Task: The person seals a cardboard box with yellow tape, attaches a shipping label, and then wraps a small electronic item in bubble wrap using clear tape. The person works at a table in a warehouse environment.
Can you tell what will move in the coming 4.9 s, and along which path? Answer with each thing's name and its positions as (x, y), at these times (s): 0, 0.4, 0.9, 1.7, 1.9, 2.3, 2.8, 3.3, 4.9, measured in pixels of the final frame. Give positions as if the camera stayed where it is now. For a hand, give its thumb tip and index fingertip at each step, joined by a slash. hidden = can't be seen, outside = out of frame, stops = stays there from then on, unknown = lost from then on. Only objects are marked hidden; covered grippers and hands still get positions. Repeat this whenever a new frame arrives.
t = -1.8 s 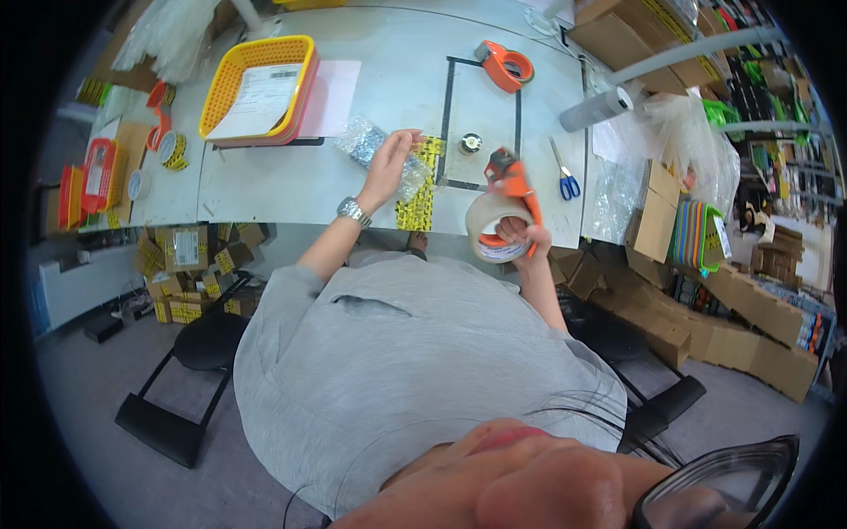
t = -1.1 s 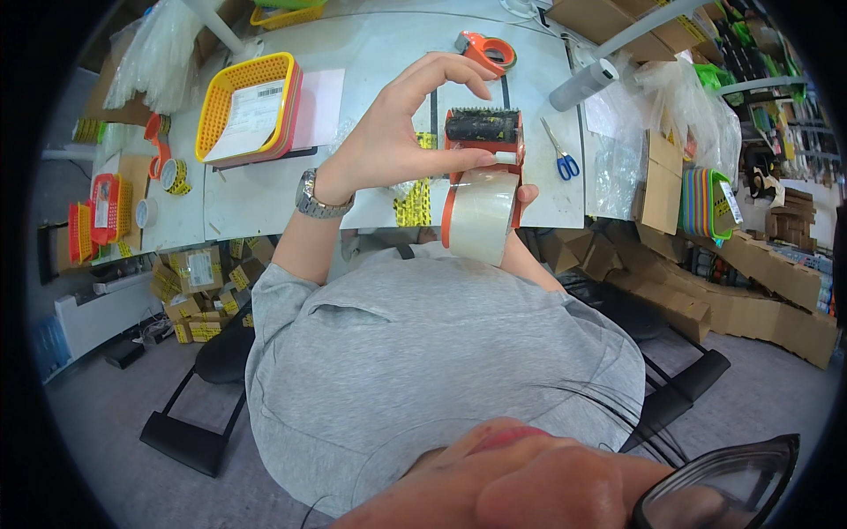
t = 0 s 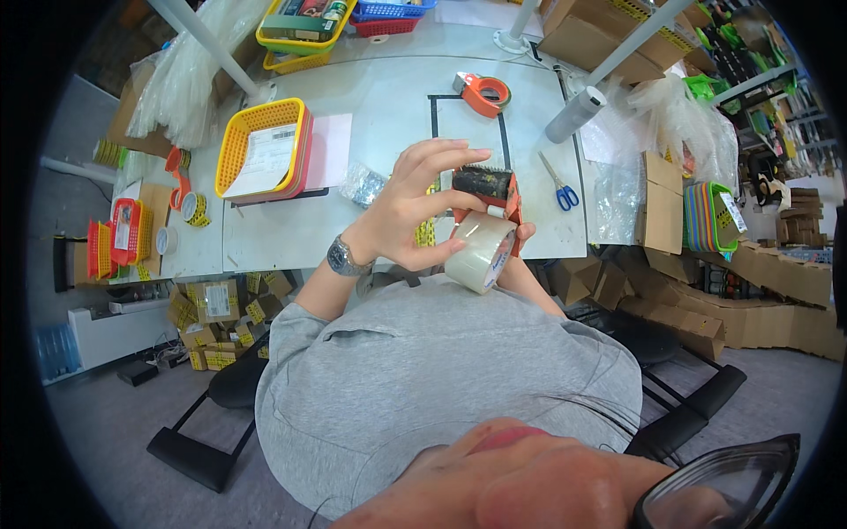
orange tape dispenser with clear tape: (483, 227) (488, 230) (470, 247) (477, 245) (471, 235) (486, 227) (436, 232) (484, 250) (428, 203)
small bubble-wrapped box: (367, 186) (367, 186) (367, 186) (367, 186) (367, 186) (393, 204) (398, 206) (381, 197) (390, 174)
left hand: (458, 238)/(468, 218) (465, 228)/(461, 220) (471, 202)/(465, 189) (442, 187)/(412, 137) (432, 172)/(416, 102) (385, 164)/(386, 145) (388, 188)/(387, 166) (404, 232)/(416, 195) (377, 173)/(383, 154)
right hand: (529, 230)/(471, 179) (525, 234)/(475, 181) (479, 257)/(445, 229) (488, 261)/(452, 237) (487, 255)/(451, 237) (490, 235)/(482, 207) (451, 249)/(433, 227) (493, 254)/(474, 234) (430, 206)/(423, 193)

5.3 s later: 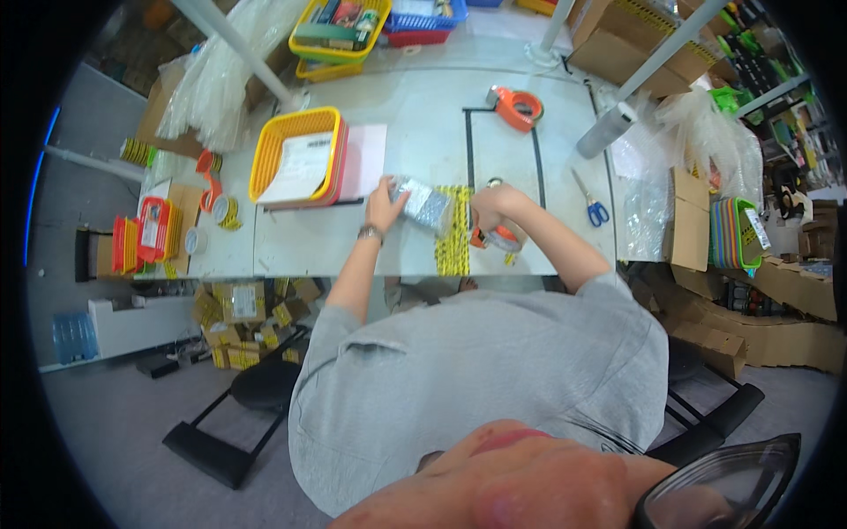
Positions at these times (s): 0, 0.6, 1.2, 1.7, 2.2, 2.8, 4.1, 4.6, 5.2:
orange tape dispenser with clear tape: (495, 235) (527, 259) (497, 252) (514, 240) (489, 162) (475, 144) (451, 191) (434, 203) (476, 218)
small bubble-wrapped box: (423, 205) (429, 212) (438, 214) (418, 208) (438, 197) (432, 187) (395, 173) (403, 177) (412, 200)
left hand: (408, 189)/(392, 174) (421, 187)/(419, 167) (427, 189)/(426, 168) (422, 239)/(445, 208) (442, 211)/(432, 180) (443, 189)/(427, 176) (389, 172)/(393, 156) (388, 177)/(391, 161) (398, 187)/(384, 167)
right hand: (496, 228)/(489, 229) (530, 260)/(513, 244) (506, 260)/(487, 243) (518, 241)/(503, 219) (497, 157)/(472, 136) (475, 135)/(455, 117) (455, 194)/(445, 168) (440, 215)/(428, 197) (481, 215)/(466, 205)

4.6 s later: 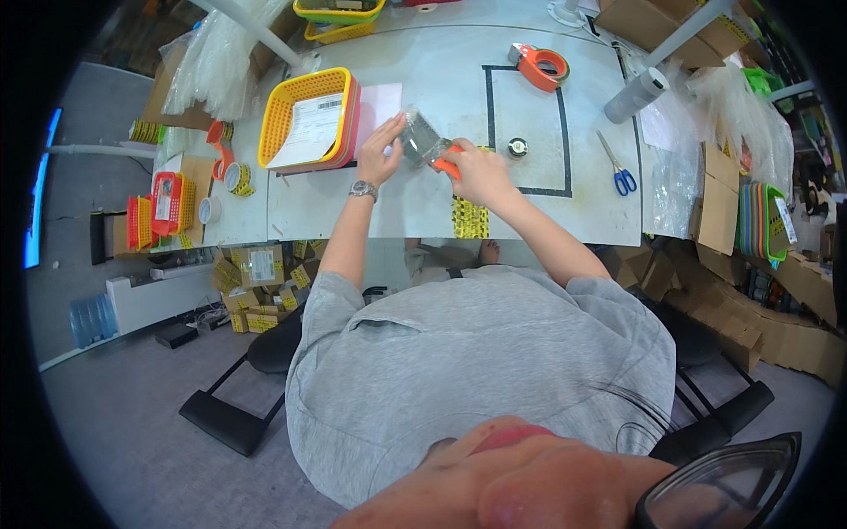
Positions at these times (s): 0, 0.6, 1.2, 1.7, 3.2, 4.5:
orange tape dispenser with clear tape: (450, 163) (494, 180) (582, 186) (569, 192) stops
small bubble-wrapped box: (420, 136) (431, 159) (430, 162) (457, 101) (465, 99) (465, 99)
left hand: (402, 136)/(406, 120) (414, 146)/(399, 126) (439, 180)/(423, 133) (401, 80)/(409, 92) (232, 57)/(210, 45) (159, 19)/(173, 16)
right hand: (457, 176)/(444, 157) (501, 177)/(485, 165) (560, 197)/(561, 176) (506, 182)/(507, 158) (403, 178)/(401, 167) (392, 187)/(387, 177)

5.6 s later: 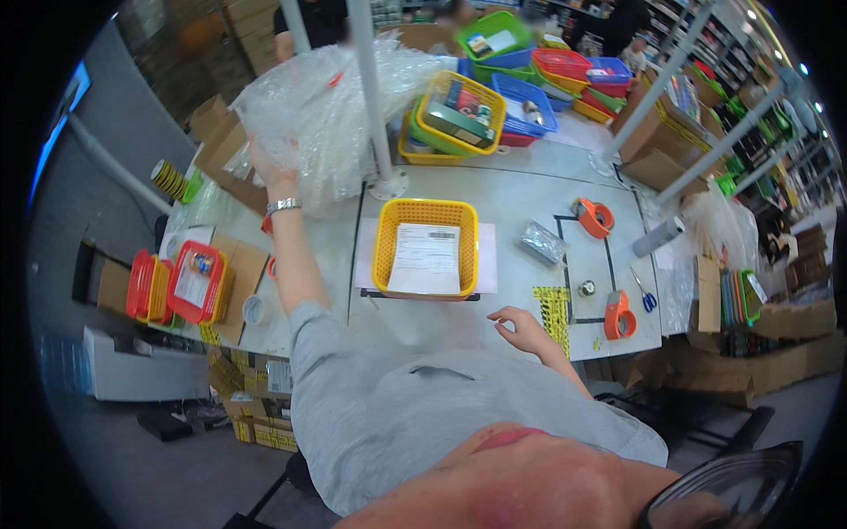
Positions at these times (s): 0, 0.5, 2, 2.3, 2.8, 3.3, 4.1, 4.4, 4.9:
clear bubble wrap sheet: (294, 139) (412, 244) (529, 239) (536, 264) (547, 245) (568, 217) (537, 211) (535, 220) (521, 277)
left hand: (266, 127)/(279, 115) (412, 256)/(421, 240) (443, 185)/(441, 169) (484, 257)/(486, 248) (544, 277)/(555, 273) (552, 251)/(543, 227) (536, 236)/(524, 233) (516, 235)/(510, 244) (508, 270)/(508, 274)
right hand: (498, 326)/(490, 317) (480, 272)/(469, 241) (561, 292)/(575, 256) (500, 311)/(498, 282) (593, 245)/(560, 273) (629, 235)/(625, 236) (563, 170)/(557, 174) (563, 175)/(562, 180) (534, 272)/(524, 273)

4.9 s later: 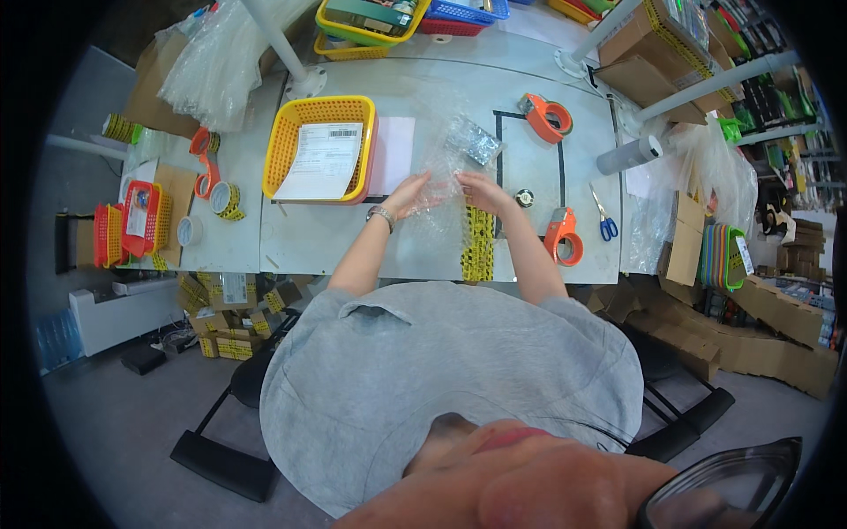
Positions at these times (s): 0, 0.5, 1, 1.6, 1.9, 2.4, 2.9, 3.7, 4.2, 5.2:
clear bubble wrap sheet: (447, 179) (453, 185) (456, 195) (454, 196) (453, 192) (455, 189) (456, 193) (455, 180) stops
small round jar with black lid: (524, 198) (524, 198) (524, 198) (489, 199) (461, 219) stops
left hand: (428, 170)/(434, 174) (424, 185)/(401, 170) (432, 234)/(421, 211) (444, 256)/(441, 218) (444, 255)/(441, 217) (460, 220)/(461, 201) (462, 223)/(460, 215) (453, 232)/(457, 215) (440, 235)/(437, 213) (454, 223)/(450, 209)
right hand: (461, 174)/(452, 174) (479, 196)/(486, 196) (478, 225)/(488, 219) (482, 210)/(492, 189) (457, 228)/(457, 203) (456, 236)/(460, 209) (465, 277)/(460, 267) (465, 222)/(466, 211) (461, 238)/(463, 215) (462, 238)/(460, 207)

